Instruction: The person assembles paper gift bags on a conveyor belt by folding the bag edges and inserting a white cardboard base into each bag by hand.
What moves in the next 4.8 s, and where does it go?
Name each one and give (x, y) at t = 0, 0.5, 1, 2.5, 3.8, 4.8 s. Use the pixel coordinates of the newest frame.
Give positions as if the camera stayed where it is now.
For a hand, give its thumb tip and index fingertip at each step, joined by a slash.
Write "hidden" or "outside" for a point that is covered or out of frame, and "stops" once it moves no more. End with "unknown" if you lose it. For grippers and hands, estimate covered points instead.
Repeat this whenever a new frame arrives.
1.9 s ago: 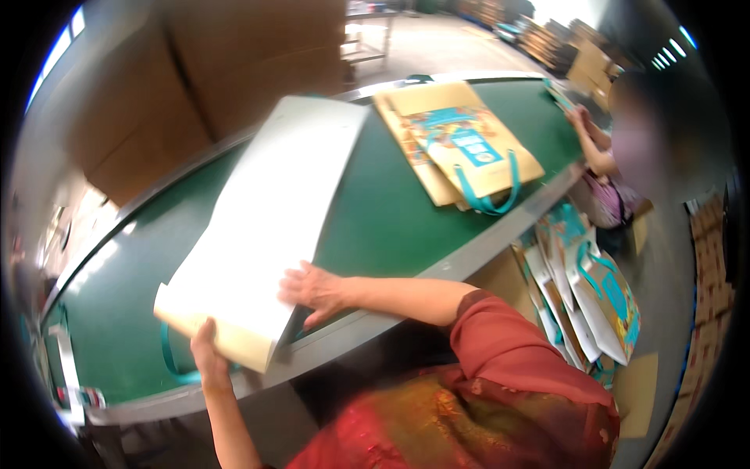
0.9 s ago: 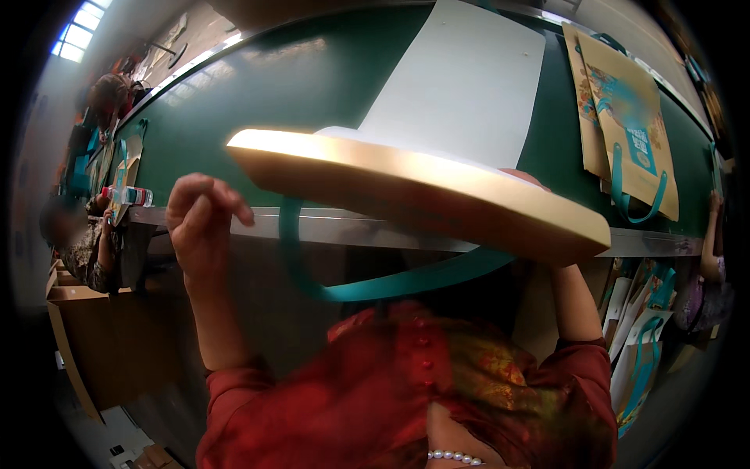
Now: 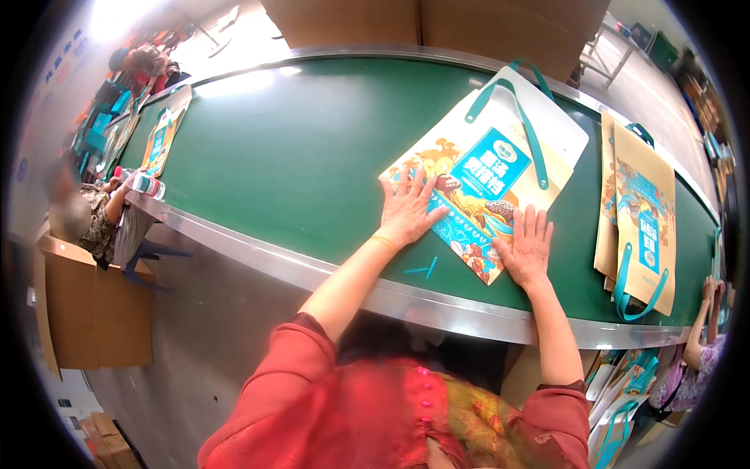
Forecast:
gold gift bag with teal handles: (486, 174) (490, 168) (487, 154) (478, 164) (476, 156) (474, 152)
left hand: (446, 211)/(431, 174) (443, 226)/(421, 219) (447, 199)/(436, 196) (427, 257)/(435, 243) (438, 235)/(433, 233) (407, 212)/(403, 180)
right hand: (497, 241)/(519, 210) (558, 155)/(561, 160) (542, 171)/(544, 163) (468, 253)/(453, 251) (462, 246)/(478, 245) (450, 228)/(452, 217)

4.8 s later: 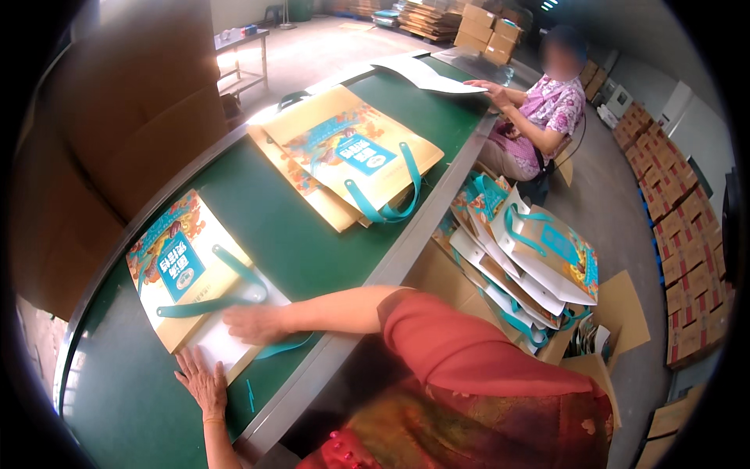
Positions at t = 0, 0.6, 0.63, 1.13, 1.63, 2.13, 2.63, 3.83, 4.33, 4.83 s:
gold gift bag with teal handles: (199, 281) (202, 285) (202, 284) (195, 291) (194, 293) (189, 303) (201, 351) (228, 311) (231, 334) (232, 341)
left hand: (219, 365)/(195, 350) (233, 355)/(217, 338) (238, 352)/(222, 334) (258, 338)/(234, 321) (254, 346)/(248, 331) (251, 338)/(248, 338) (276, 400)/(275, 400) (254, 425)/(244, 416) (257, 437)/(251, 428) (259, 435)/(250, 427)
right hand: (244, 342)/(238, 334) (245, 340)/(238, 333) (245, 340)/(238, 332) (275, 315)/(256, 308) (266, 309)/(246, 296) (285, 319)/(258, 304) (274, 333)/(263, 312) (319, 322)/(307, 327) (326, 324)/(313, 325) (343, 329)/(326, 330)

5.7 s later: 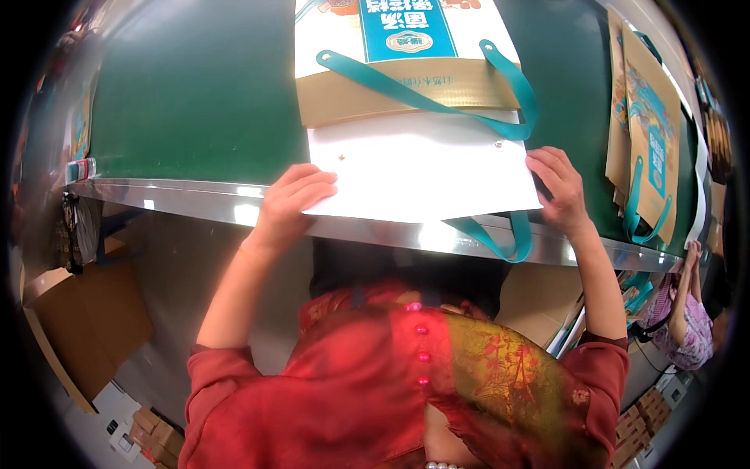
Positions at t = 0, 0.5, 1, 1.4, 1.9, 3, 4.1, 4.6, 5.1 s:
gold gift bag with teal handles: (412, 76) (401, 65) (393, 45) (390, 39) (400, 50) (389, 35) (400, 35) stops
left hand: (319, 200)/(329, 187) (308, 179)/(309, 168) (322, 138)/(295, 91) (406, 139)/(400, 90) (408, 149)/(397, 92) (374, 112)/(381, 106) (327, 87)/(310, 92) (326, 74)/(300, 87) (327, 70)/(321, 84)
right hand: (537, 178)/(531, 160) (516, 181)/(509, 170) (500, 139)/(510, 130) (493, 145)/(521, 102) (428, 142)/(439, 94) (544, 14)/(528, 11) (481, 78)/(509, 78) (482, 77)/(503, 84) (499, 61)/(495, 71)

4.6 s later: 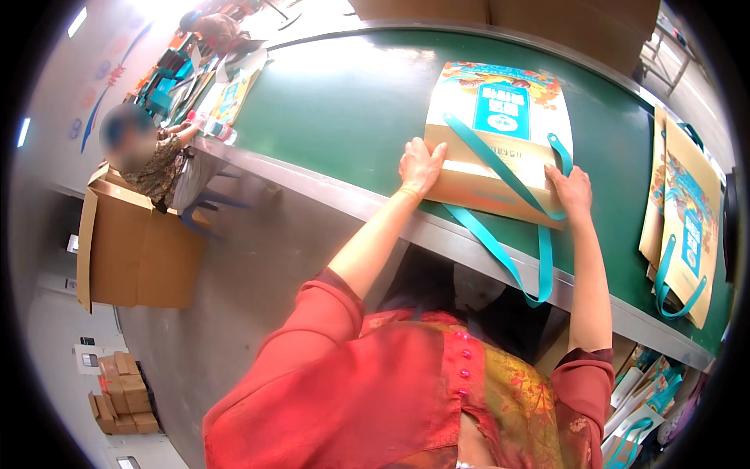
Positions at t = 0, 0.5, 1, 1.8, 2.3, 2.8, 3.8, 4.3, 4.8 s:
gold gift bag with teal handles: (498, 135) (498, 135) (503, 143) (645, 267) (614, 413) (633, 408) stops
gold gift bag with teal handles: (689, 229) (689, 229) (689, 229) (689, 229) (689, 229) (689, 229) (688, 209) (678, 138) (532, 130)
left hand: (445, 146)/(425, 151) (446, 143)/(439, 153) (449, 138)/(455, 133) (604, 304)/(618, 276) (588, 379)/(596, 369) (569, 253)/(576, 246) (539, 231)/(544, 220) (537, 175)/(528, 162) (449, 169)/(446, 147)
right hand: (548, 167)/(564, 177) (559, 155)/(559, 166) (620, 152)/(598, 155) (663, 397)/(661, 396) outside unknown

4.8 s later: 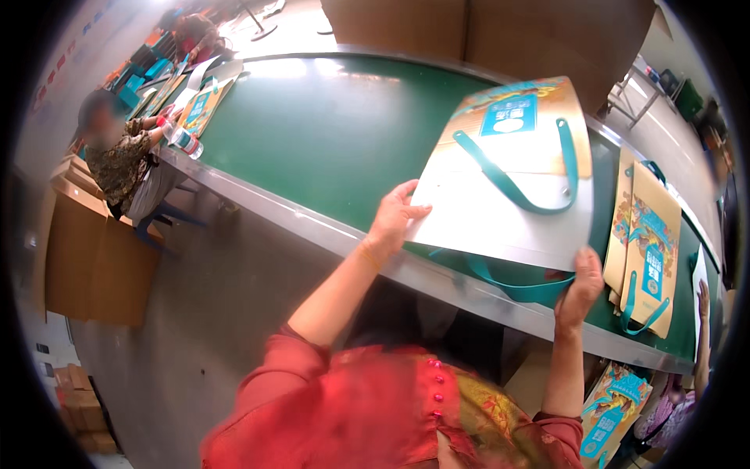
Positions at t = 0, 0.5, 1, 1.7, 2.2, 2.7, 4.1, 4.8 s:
gold gift bag with teal handles: (510, 170) (480, 187) (487, 186) (492, 156) (485, 170) (500, 172) (494, 180) (493, 176)
left hand: (433, 206)/(428, 183) (412, 224)/(417, 205) (426, 224)/(425, 202) (406, 239)/(400, 215) (415, 215)/(418, 202) (441, 218)/(432, 206) (430, 264)/(433, 246) (424, 254)/(428, 240)
right hand: (582, 254)/(577, 246) (512, 230)/(512, 207) (517, 219)/(518, 220) (540, 96)/(534, 61) (653, 268)/(663, 247) (532, 274)/(531, 261) (536, 283)/(525, 266) (532, 275)/(530, 265)

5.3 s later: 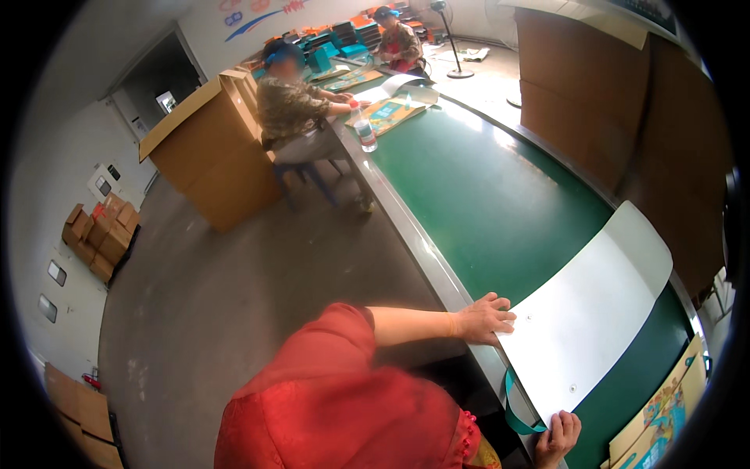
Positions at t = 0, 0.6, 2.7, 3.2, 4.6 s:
left hand: (497, 339)/(510, 332) (493, 356)/(505, 342) (531, 350)/(531, 347) (546, 353)/(545, 339) (536, 339)/(545, 339)
right hand: (545, 430)/(556, 416) (543, 436)/(551, 421) (555, 380)/(557, 384) (564, 373)/(564, 377) (553, 382)/(571, 361)

